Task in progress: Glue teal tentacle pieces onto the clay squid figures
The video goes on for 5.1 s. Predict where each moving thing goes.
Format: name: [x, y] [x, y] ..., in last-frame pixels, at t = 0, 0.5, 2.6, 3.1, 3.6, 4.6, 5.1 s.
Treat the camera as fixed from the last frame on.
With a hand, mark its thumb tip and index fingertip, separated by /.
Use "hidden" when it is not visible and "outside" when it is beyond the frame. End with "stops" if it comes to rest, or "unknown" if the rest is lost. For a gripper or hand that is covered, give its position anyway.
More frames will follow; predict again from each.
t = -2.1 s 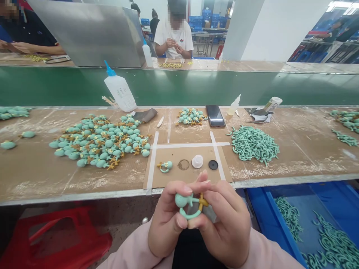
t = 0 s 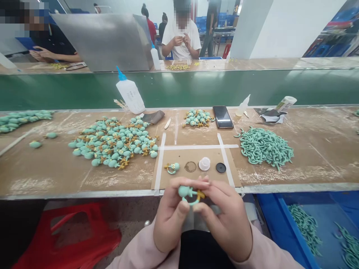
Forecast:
teal squid figure with curved tentacle: [190, 194] [161, 174] stops
teal squid figure: hidden hidden hidden hidden [131, 172] [193, 204] [195, 207]
curved teal tentacle piece: hidden hidden [259, 165] [239, 161] [240, 167] [204, 179] [206, 182]
left hand: [179, 201]/[185, 185] [164, 180]/[158, 164] unknown
right hand: [196, 203]/[198, 197] [242, 174]/[240, 176] [261, 168]/[254, 163] [241, 165]/[236, 163] [241, 171]/[243, 172] [206, 184]/[206, 187] [210, 183]/[204, 184]

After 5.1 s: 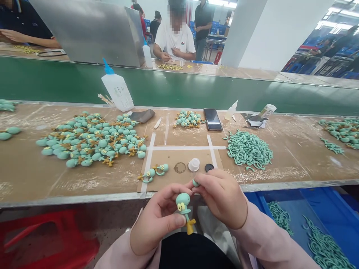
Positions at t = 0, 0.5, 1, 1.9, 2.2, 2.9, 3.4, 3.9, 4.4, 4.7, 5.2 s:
teal squid figure: [185, 209] [179, 198] [174, 195] [176, 197] [175, 194] [176, 193] [175, 188] [183, 189] [186, 191] [186, 193] [184, 194]
curved teal tentacle piece: [196, 183] [207, 158] [199, 156] [196, 157] [201, 158] [200, 163] [197, 170] [192, 181] [193, 188] [193, 192] [189, 204]
left hand: [185, 219]/[189, 195] [184, 201]/[182, 187] [178, 197]/[177, 185] [179, 198]/[180, 186] [177, 197]/[179, 184] [178, 195]/[179, 183] [179, 194]/[177, 177] [188, 196]/[184, 177] [191, 198]/[187, 176] [192, 200]/[190, 177] [185, 200]/[187, 185]
right hand: [200, 184]/[194, 185] [208, 160]/[208, 163] [197, 156]/[202, 162] [197, 158]/[200, 162] [202, 157]/[204, 163] [199, 164]/[203, 170] [198, 172]/[199, 176] [194, 183]/[192, 187] [196, 191]/[192, 199] [198, 196]/[193, 205] [193, 201]/[197, 198]

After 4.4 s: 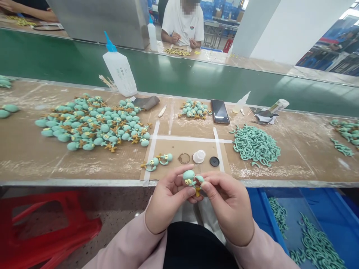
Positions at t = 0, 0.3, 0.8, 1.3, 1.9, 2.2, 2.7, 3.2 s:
teal squid figure: [191, 182] [192, 184] [191, 185] [194, 195] stops
curved teal tentacle piece: [200, 179] [200, 183] [195, 196] [195, 210] [194, 212] [191, 210] [192, 207] [193, 208]
left hand: [197, 189]/[194, 167] [199, 191]/[197, 168] [192, 192]/[195, 176] [192, 208]/[199, 191] [193, 211]/[200, 197] [192, 209]/[198, 194] [186, 208]/[195, 192] [185, 211]/[194, 196]
right hand: [204, 183]/[199, 190] [206, 188]/[200, 197] [201, 193]/[206, 190] [200, 211]/[204, 199] [198, 210]/[201, 197] [197, 210]/[197, 197] [196, 207]/[195, 193] [194, 205]/[194, 196]

